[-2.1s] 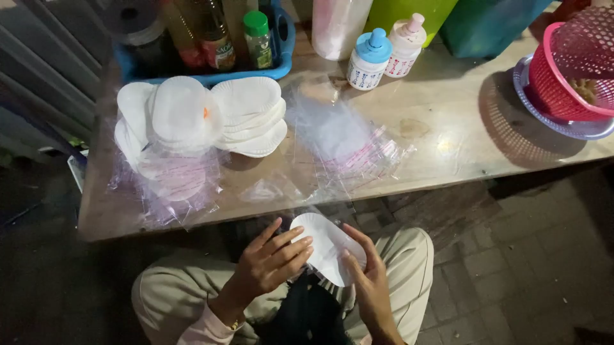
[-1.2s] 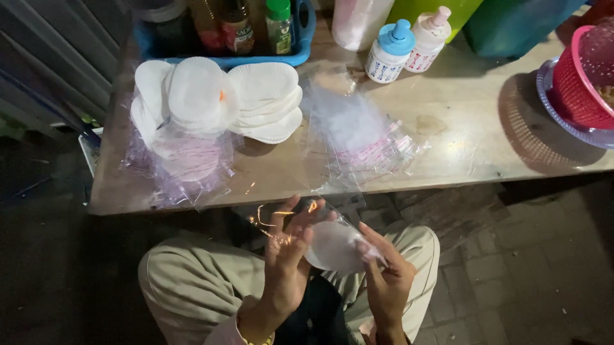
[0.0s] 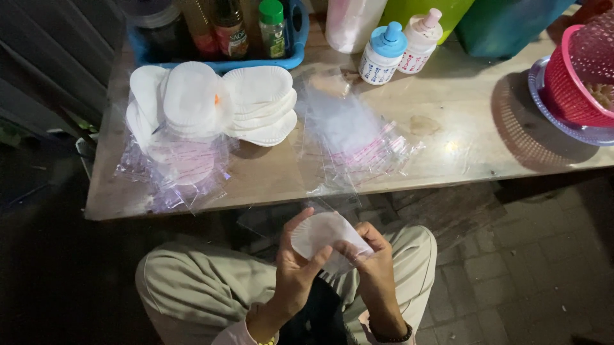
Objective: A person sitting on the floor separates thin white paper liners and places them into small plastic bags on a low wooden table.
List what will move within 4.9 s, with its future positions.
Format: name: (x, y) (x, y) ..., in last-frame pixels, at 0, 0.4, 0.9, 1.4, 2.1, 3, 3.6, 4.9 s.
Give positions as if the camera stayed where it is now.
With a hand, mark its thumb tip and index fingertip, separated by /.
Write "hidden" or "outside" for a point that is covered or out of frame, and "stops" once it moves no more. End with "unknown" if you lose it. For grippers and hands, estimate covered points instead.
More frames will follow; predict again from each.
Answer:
white oval paper liner: (328, 240) (328, 239) (318, 235) (318, 233) (311, 227) (323, 249) (185, 141) (186, 93)
clear plastic bag: (315, 234) (319, 235) (312, 232) (315, 230) (311, 225) (324, 242) (186, 146) (185, 110)
left hand: (328, 249)/(310, 212) (319, 240)/(302, 203) (324, 236)/(325, 210) (328, 233)/(332, 210) (324, 235)/(334, 215) (323, 265)/(306, 226) (189, 185)/(176, 152) (218, 132)/(216, 105)
right hand: (338, 243)/(355, 250) (338, 242)/(350, 248) (332, 247)/(354, 258) (332, 252)/(335, 236) (333, 252)/(346, 258) (343, 258)/(347, 234) (368, 248)/(371, 224) (389, 259)/(392, 238)

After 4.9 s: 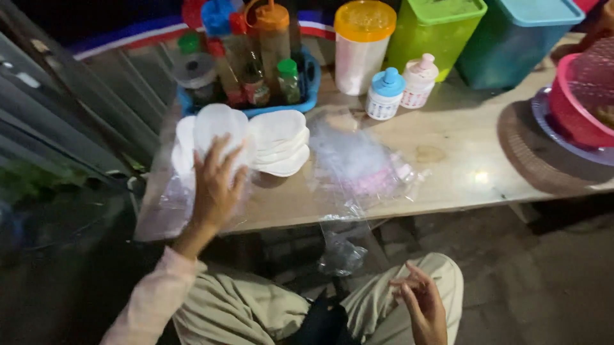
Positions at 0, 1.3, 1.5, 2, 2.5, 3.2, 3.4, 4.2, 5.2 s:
white oval paper liner: (276, 127) (276, 127) (276, 127) (276, 127) (288, 127) (391, 267) (372, 250) (343, 229) (358, 214)
clear plastic bag: hidden hidden hidden hidden hidden (341, 158) (340, 160) (340, 171) (343, 181)
left hand: (245, 167)/(244, 145) (338, 136)/(341, 131) (343, 186)/(348, 183) (343, 191)/(342, 195) (355, 191)/(336, 202) (323, 170)/(329, 170) (325, 177)/(328, 175) (331, 185)/(332, 178) (337, 212)/(351, 202)
right hand: (406, 286)/(409, 265) (381, 274)/(379, 262) (406, 246)/(404, 232) (289, 112)/(313, 109) (307, 123)/(318, 109) (402, 282)/(396, 276) (383, 269)/(381, 256) (352, 253)/(349, 238) (366, 236)/(372, 221)

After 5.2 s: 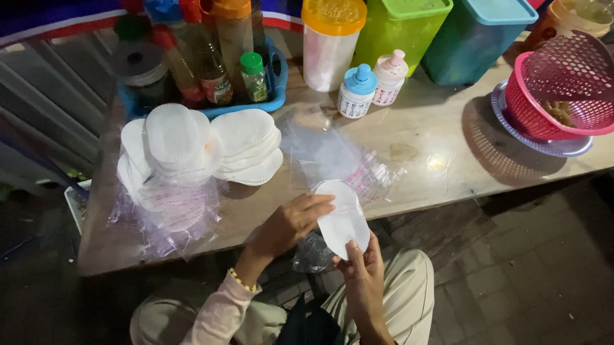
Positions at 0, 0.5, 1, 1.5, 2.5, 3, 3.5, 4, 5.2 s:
white oval paper liner: (342, 219) (345, 254) (350, 266) (354, 268) (351, 281) (346, 280) (343, 281) (336, 281) (322, 273)
clear plastic bag: (323, 185) (318, 227) (323, 237) (318, 233) (336, 263) (331, 267) (325, 267) (327, 272) (320, 270)
left hand: (319, 218)/(334, 207) (316, 265)/(334, 254) (321, 283)/(335, 272) (326, 276)/(335, 263) (305, 293)/(322, 287) (283, 257)/(287, 233) (268, 262)/(274, 236) (258, 259)/(267, 234) (317, 273)/(305, 241)
right hand: (352, 241)/(355, 224) (364, 271)/(366, 248) (370, 280)/(373, 256) (372, 285)/(380, 264) (358, 278)/(360, 276) (360, 272)/(352, 268) (353, 274)/(359, 283) (352, 278)/(360, 275) (344, 279)/(360, 288)

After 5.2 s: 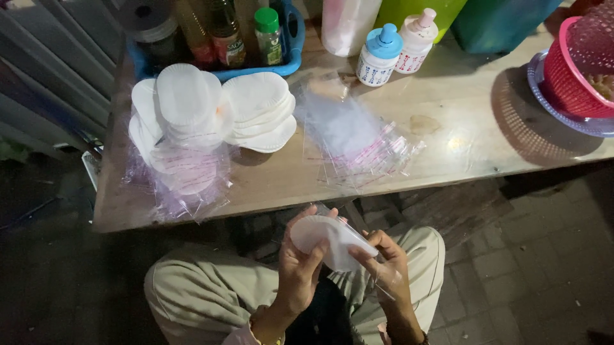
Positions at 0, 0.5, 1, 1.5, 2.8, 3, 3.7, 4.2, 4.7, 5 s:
white oval paper liner: (331, 242) (328, 235) (320, 230) (323, 218) (326, 226) (331, 222) (324, 221) (317, 217) (156, 85) (171, 96)
clear plastic bag: (328, 240) (324, 233) (315, 230) (320, 219) (326, 225) (332, 220) (325, 219) (317, 218) (162, 102) (175, 113)
left hand: (325, 242)/(315, 210) (320, 234)/(305, 203) (327, 236)/(307, 207) (315, 231)/(303, 211) (319, 241)/(306, 231) (321, 246)/(309, 226) (311, 235)/(308, 217) (322, 238)/(319, 229) (158, 109)/(114, 79) (212, 125)/(196, 99)
right hand: (353, 250)/(368, 260) (357, 247)/(351, 241) (343, 245)/(349, 253) (351, 240)/(352, 230) (340, 245)/(342, 236) (342, 241)/(339, 229) (340, 250)/(342, 254) (341, 254)/(342, 250) (363, 263)/(366, 239) (369, 261)/(370, 240)

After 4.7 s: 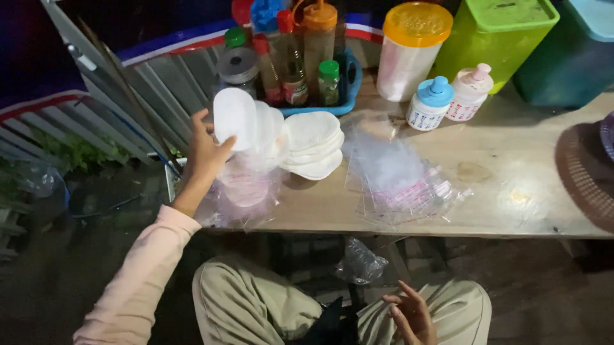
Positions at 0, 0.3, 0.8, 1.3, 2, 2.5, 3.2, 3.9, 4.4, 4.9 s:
white oval paper liner: (235, 118) (244, 128) stops
clear plastic bag: (237, 131) (245, 141) stops
white oval paper liner: (311, 128) (311, 128) (311, 128) (311, 128) (362, 106) (413, 209) (477, 251) (415, 274) stops
clear plastic bag: hidden hidden hidden hidden hidden (379, 187) (382, 190) (370, 188) (369, 201) (364, 205)
left hand: (233, 137)/(207, 112) (272, 154)/(262, 131) (361, 224)/(369, 205) (384, 218)/(381, 219) (390, 243)/(387, 214) (384, 235)/(386, 226) (368, 232)/(375, 221) (356, 217)/(359, 207) (365, 234)/(372, 227) (367, 237)/(373, 237)
right hand: (394, 308)/(401, 283) (402, 307)/(405, 285) (407, 188)/(396, 187) (341, 138)/(320, 125) (393, 125)/(402, 114) (438, 244)/(441, 226) (484, 278)/(511, 272) (444, 298)/(449, 284) (446, 309)/(445, 295) (441, 305)/(437, 294)

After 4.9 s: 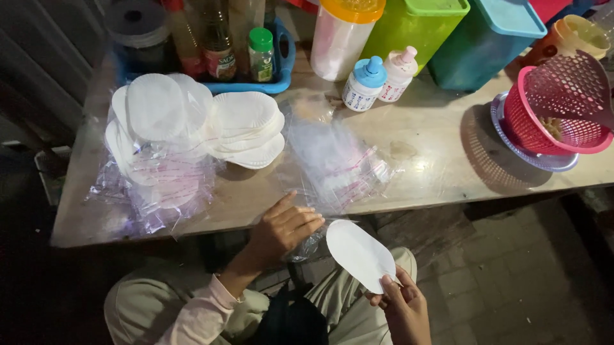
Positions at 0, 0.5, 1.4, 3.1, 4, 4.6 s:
white oval paper liner: (361, 255) (361, 257) (358, 251) (352, 256) (346, 261) (339, 260)
clear plastic bag: (311, 190) (313, 194) (316, 197) (328, 242) (329, 251) (327, 251)
left hand: (317, 222)/(322, 222) (320, 228)/(328, 227) (323, 235)/(331, 231) (271, 271)/(265, 245) (270, 255)/(282, 225) (307, 267)/(264, 214)
right hand: (384, 275)/(378, 264) (384, 278)/(379, 266) (382, 270)/(376, 262) (368, 256)/(375, 234) (361, 254)/(365, 259) (356, 254)/(363, 266)

